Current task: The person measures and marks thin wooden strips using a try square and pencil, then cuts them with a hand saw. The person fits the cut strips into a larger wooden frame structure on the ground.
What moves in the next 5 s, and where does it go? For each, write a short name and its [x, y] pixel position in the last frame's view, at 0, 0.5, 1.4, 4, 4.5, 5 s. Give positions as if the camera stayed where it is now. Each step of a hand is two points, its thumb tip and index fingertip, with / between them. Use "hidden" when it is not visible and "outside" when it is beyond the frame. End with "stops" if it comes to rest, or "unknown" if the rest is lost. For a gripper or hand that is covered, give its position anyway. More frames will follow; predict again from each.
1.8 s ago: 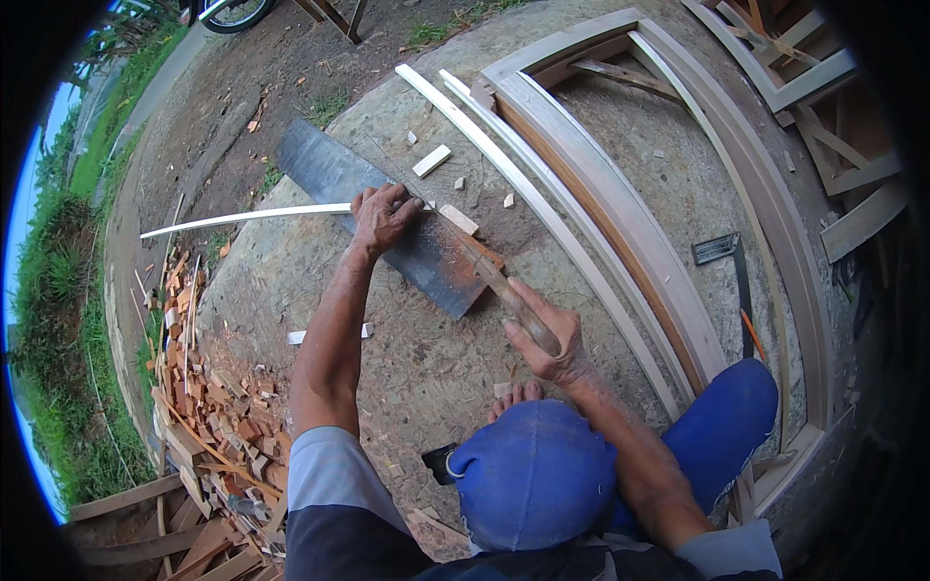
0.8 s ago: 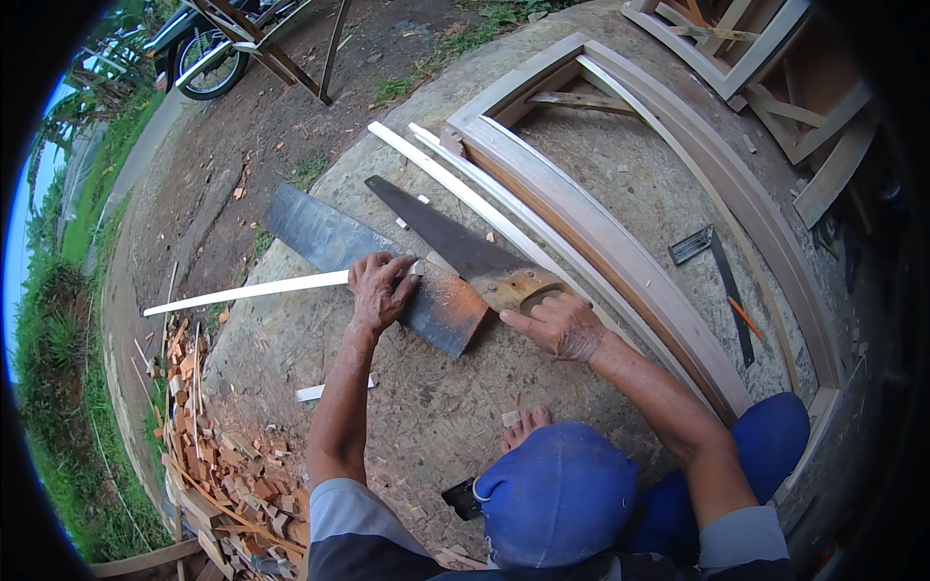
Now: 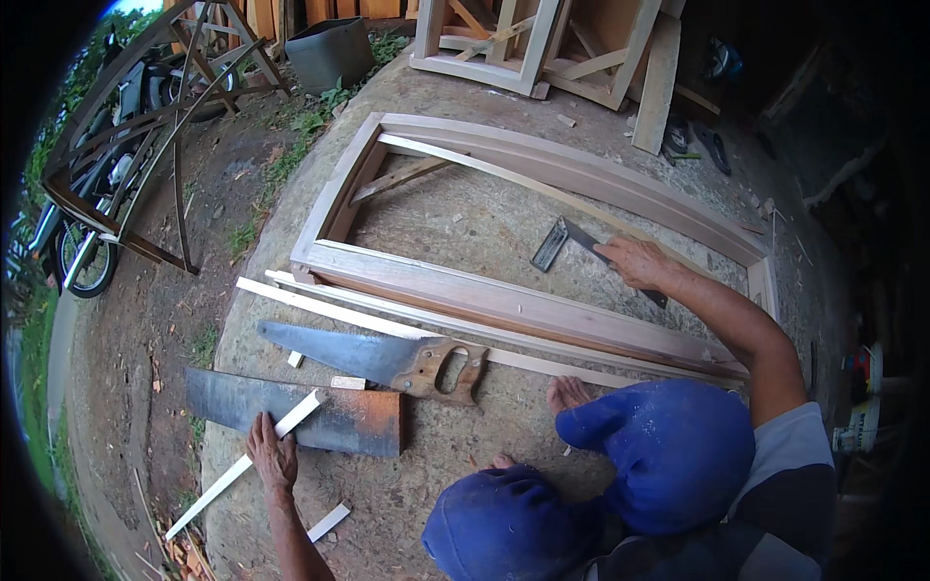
long pale wooden strip: [244, 463] [239, 432] [232, 343] [265, 336] [288, 308] [309, 304]
shorter thin wooden strip: [516, 290] [516, 290] [516, 290] [642, 227] [602, 265] [596, 271]
orange pencil: [624, 269] [627, 265] [486, 266] [331, 181] [424, 218] [348, 163]
left hand: [286, 438]/[262, 411] [239, 446]/[224, 418] [259, 310]/[242, 274] [283, 301]/[269, 288] [315, 277]/[300, 262] [322, 305]/[308, 290]
right hand: [622, 266]/[600, 249] [644, 271]/[639, 267] [485, 303]/[498, 292] [358, 204]/[354, 194] [439, 235]/[441, 228] [329, 194]/[346, 207]

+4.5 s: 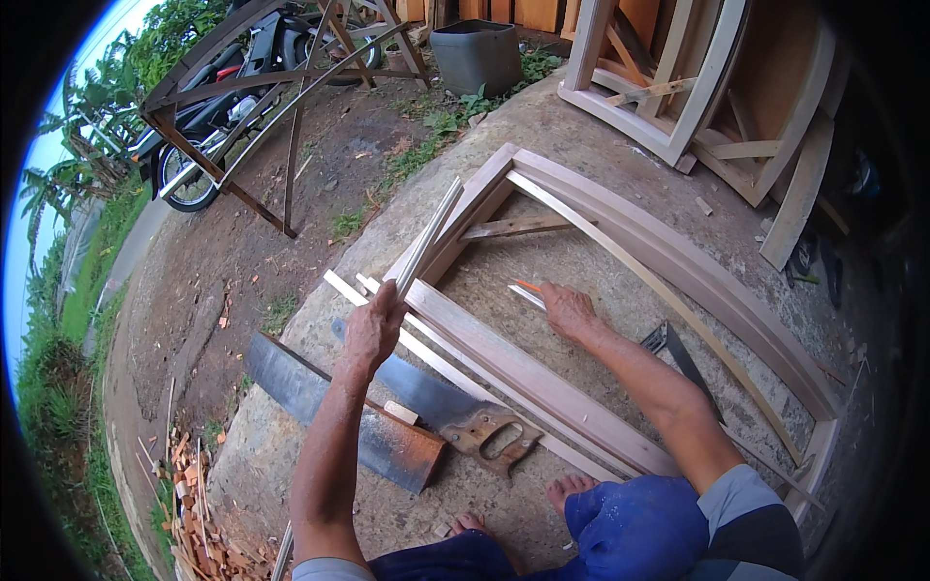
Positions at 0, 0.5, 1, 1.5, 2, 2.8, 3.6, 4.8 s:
long pale wooden strip: [366, 327] [389, 330] [367, 338] [363, 333] [367, 323] stops
orange pencil: [529, 286] [460, 210] [461, 199] [458, 201] [456, 201] [443, 290] [428, 288] [453, 271]
left hand: [402, 307]/[392, 285] [401, 336]/[392, 315] [359, 362]/[352, 357] [352, 356]/[346, 354] [351, 356]/[346, 354] [365, 333]/[359, 325] stops
right hand: [541, 297]/[545, 290] [441, 223]/[456, 238] [451, 207]/[482, 205] [449, 209]/[477, 210] [447, 207]/[476, 206] [452, 296]/[443, 285] [436, 292]/[427, 286] [460, 274]/[451, 240]

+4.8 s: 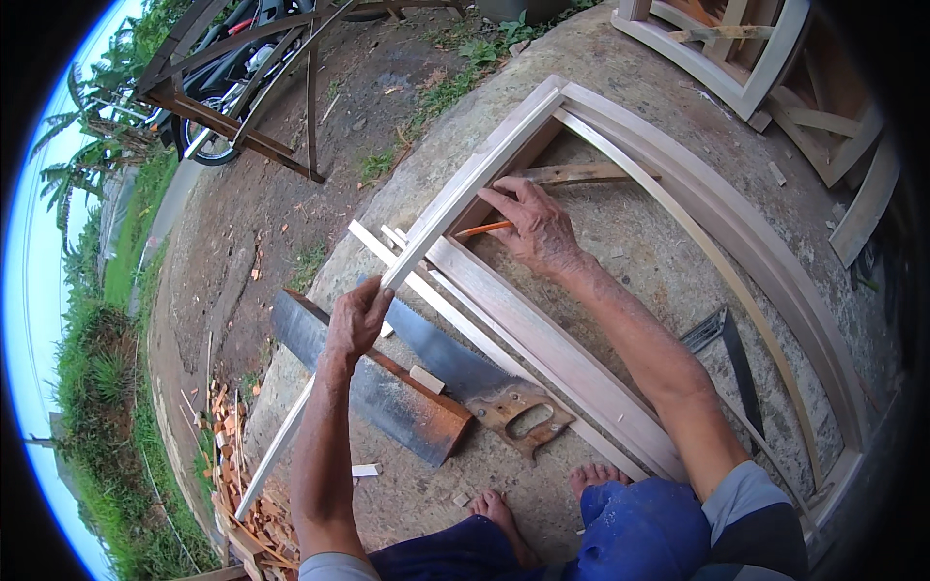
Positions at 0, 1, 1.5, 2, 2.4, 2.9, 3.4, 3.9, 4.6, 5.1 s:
long pale wooden strip: [395, 279] [331, 324] [348, 367] [352, 360] [333, 373] [266, 382] [369, 335] [428, 334] [430, 346] [434, 344]
orange pencil: [487, 228] [423, 377] [568, 294] [705, 328] [717, 333] [816, 244] [572, 417] [494, 443] [505, 436] [505, 434]
metal try square: [735, 349] [735, 349] [735, 349] [733, 367] [740, 369] [799, 328] [374, 386] [354, 427] [348, 420] [351, 419]
left hand: [393, 294]/[387, 286] [372, 335]/[387, 313] [339, 367]/[355, 355] [364, 376]/[376, 362] [362, 400]/[368, 385] [327, 431]/[319, 407] [409, 431]/[386, 380] [442, 424]/[443, 397] [441, 426]/[448, 410] [444, 423]/[450, 409]
right hand: [495, 231]/[484, 192] [450, 369]/[447, 343] [570, 300]/[569, 281] [723, 333]/[710, 317] [737, 338]/[728, 318] [822, 258]/[834, 231] [544, 376]/[553, 378] [468, 447]/[467, 424] [472, 440]/[469, 425] [472, 439]/[471, 428]

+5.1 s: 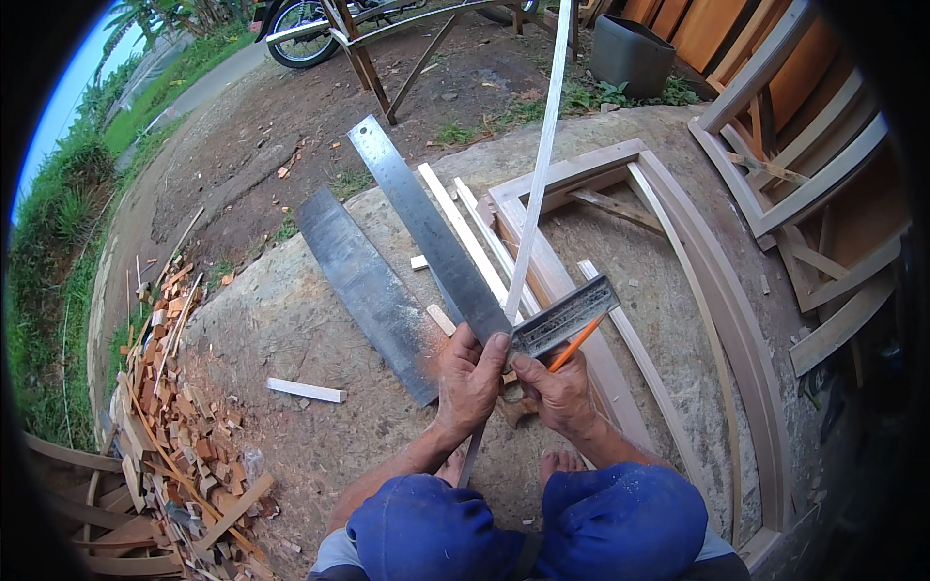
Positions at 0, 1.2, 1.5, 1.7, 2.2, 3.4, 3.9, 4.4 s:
long pale wooden strip: [523, 261] [498, 261] [468, 274] [454, 275] [433, 214] [484, 255] [497, 259] [500, 264]
orange pencil: [575, 343] [496, 483] [496, 483] [496, 483] [526, 471] [564, 298] [563, 341] [557, 332]
metal try square: [458, 276] [428, 266] [408, 274] [408, 275] [402, 270] [419, 266] [432, 266] [437, 268]
left hand: [501, 333]/[503, 327] [478, 331]/[480, 325] [457, 323]/[455, 316] [446, 318]/[444, 311] [424, 319]/[425, 306] [464, 327]/[464, 317] [473, 331]/[474, 326] [477, 331]/[478, 326]
right hand: [517, 359]/[516, 351] [519, 444]/[483, 395] [508, 421]/[497, 407] [515, 484]/[518, 473] [502, 472]/[496, 463] [582, 316]/[558, 279] [526, 339]/[534, 330] [520, 335]/[521, 324]

